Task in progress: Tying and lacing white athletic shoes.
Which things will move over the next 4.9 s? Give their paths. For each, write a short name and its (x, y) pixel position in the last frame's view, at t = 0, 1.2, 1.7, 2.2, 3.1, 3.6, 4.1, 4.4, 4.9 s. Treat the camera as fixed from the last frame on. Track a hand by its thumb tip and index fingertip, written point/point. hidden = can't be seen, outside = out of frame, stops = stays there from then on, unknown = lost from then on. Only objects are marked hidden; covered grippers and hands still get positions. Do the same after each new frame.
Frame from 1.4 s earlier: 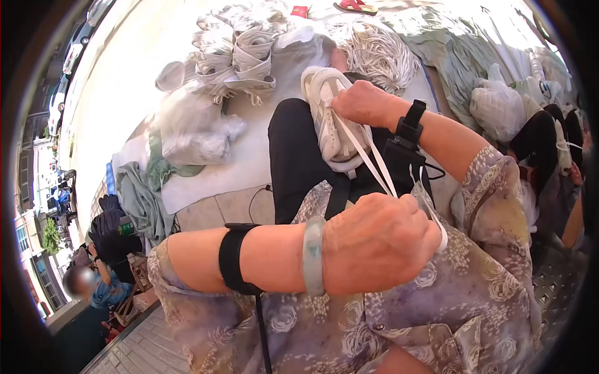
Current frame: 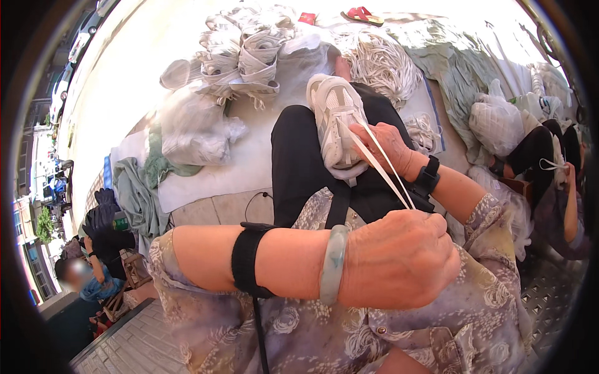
white shoelace: (378, 163) (341, 118) (340, 107) (341, 109) (331, 115) (327, 112) (319, 110) (332, 114) (342, 112)
left hand: (422, 275)/(437, 257) (325, 162)/(314, 128) (339, 151)/(324, 107) (342, 152)/(326, 115) (230, 154)/(233, 153) (94, 167)/(95, 165) (107, 155)/(109, 163) (301, 160)/(298, 173) (324, 101)/(329, 110)
right hand: (356, 146)/(350, 130) (366, 154)/(371, 114) (358, 140)/(364, 114) (363, 140)/(364, 117) (467, 95)/(467, 94) unknown

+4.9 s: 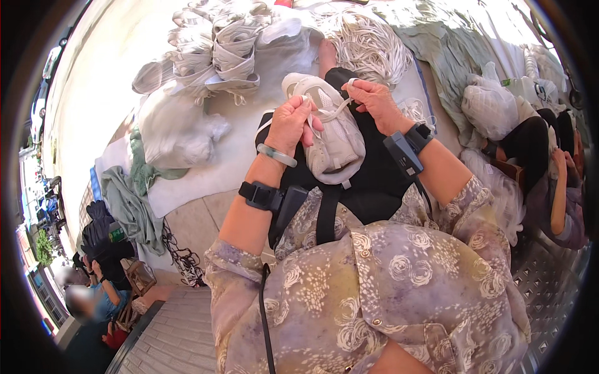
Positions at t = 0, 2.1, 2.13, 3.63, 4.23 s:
white athletic shoe: (328, 129) (317, 129) (316, 130) (321, 119) (318, 120)
white shoelace: (329, 112) (312, 115) (312, 116) (337, 107) (325, 108)
left hand: (310, 103)/(316, 111) (307, 124)/(310, 131) (308, 125)/(311, 132) (337, 124)/(327, 118) (325, 134)/(323, 130)
right hand: (348, 85)/(344, 88) (326, 138)/(331, 136) (326, 137)/(331, 135) (353, 112)/(348, 108) (330, 130)/(330, 127)

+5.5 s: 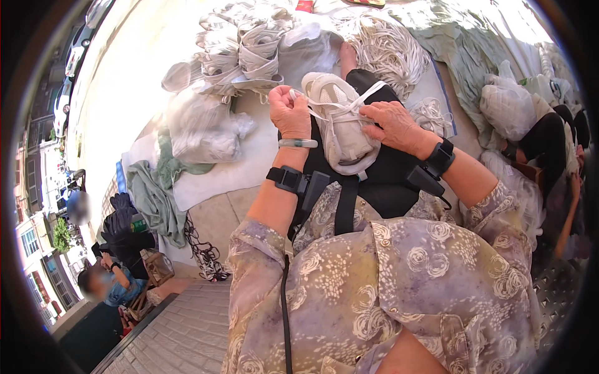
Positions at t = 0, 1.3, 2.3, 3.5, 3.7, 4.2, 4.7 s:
white shoelace: (341, 111) (337, 110) (348, 117) (352, 102) (354, 103) (342, 116) (340, 118)
left hand: (301, 96)/(290, 90) (280, 111)/(280, 107) (331, 130)/(326, 124) (346, 121)/(342, 115) (349, 120)/(344, 115) (268, 175)/(265, 174) (249, 186)/(244, 186)
right hand: (368, 125)/(368, 114) (357, 127)/(356, 118) (484, 134)/(486, 130) (360, 126)/(358, 113) (363, 124)/(358, 117) (364, 130)/(363, 96) (351, 96)/(356, 77)

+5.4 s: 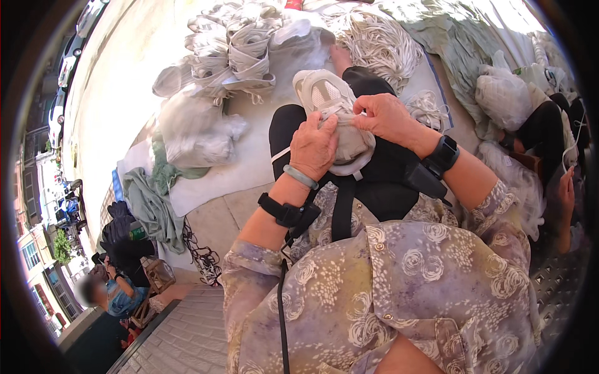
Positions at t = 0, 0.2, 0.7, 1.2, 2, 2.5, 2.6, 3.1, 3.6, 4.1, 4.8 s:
left hand: (333, 135)/(334, 116) (333, 134)/(334, 115) (331, 126)/(329, 111) (275, 177)/(275, 181) (257, 205)/(257, 207) (197, 240)/(199, 241) (185, 255)/(190, 257) (206, 225)/(210, 233) (322, 114)/(322, 124) (312, 115)/(315, 123) (319, 117)/(318, 114)
right hand: (355, 122)/(362, 116) (352, 110)/(361, 111) (349, 107)/(362, 108) (351, 106)/(353, 103) (382, 116)/(385, 112) (495, 70)/(495, 69) (444, 46)/(444, 44) (489, 101)/(490, 110) (358, 98)/(353, 100) (362, 99)/(364, 103) (357, 105)/(364, 102)

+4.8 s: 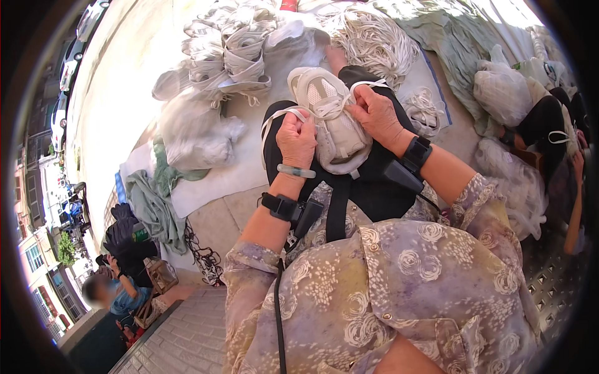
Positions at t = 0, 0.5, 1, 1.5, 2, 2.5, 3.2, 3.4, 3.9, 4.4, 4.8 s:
white shoelace: (330, 108) (332, 107) (325, 104) (323, 106) (320, 104) (338, 106) (336, 106) (328, 105) (335, 107) (345, 105) (347, 100)
left hand: (312, 118)/(310, 115) (316, 117)/(313, 108) (315, 115)/(301, 113) (320, 128)/(313, 114) (316, 121)/(317, 109) (319, 128)/(312, 115) (319, 102)/(317, 100) (298, 92)/(298, 92) (313, 101)/(310, 101) (335, 111)/(332, 109) (340, 111)/(338, 107)
right hand: (349, 105)/(357, 102) (355, 125)/(368, 122) (346, 121)/(362, 120) (333, 125)/(335, 121) (326, 118)/(329, 117) (486, 147)/(490, 151) (361, 124)/(355, 113) (377, 126)/(377, 122) (426, 150)/(428, 134) (352, 122)/(356, 112) (352, 119)/(346, 109)

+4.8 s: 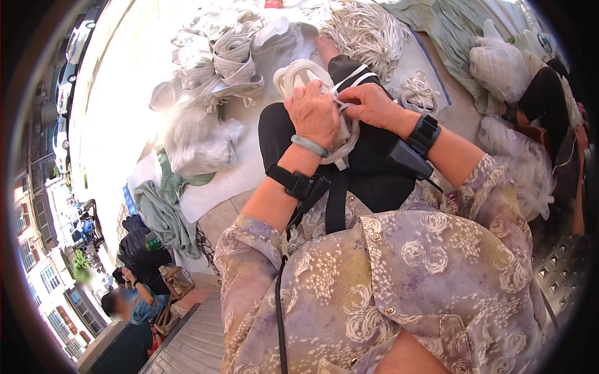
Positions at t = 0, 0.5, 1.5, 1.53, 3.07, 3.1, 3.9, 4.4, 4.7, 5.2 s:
white shoelace: (338, 92) (319, 101) (322, 107) (322, 107) (320, 108) (321, 107) (322, 103) (322, 106) (325, 101) (324, 100)
left hand: (332, 104)/(330, 100) (216, 216)/(214, 214) (281, 169)/(280, 176) (281, 175)/(281, 183) (182, 237)/(181, 241) (182, 238)/(182, 242) (303, 118)/(307, 125) (328, 132)/(328, 140) (334, 123)/(330, 123) (336, 124)/(333, 126)
right hand: (346, 111)/(339, 101) (347, 115)/(338, 95) (345, 96)/(346, 79) (344, 94)/(344, 78) (543, 130)/(541, 122) (544, 131)/(543, 124) (349, 99)/(350, 107) (361, 80)/(356, 90) (355, 85)/(353, 92) (344, 92)/(346, 96)

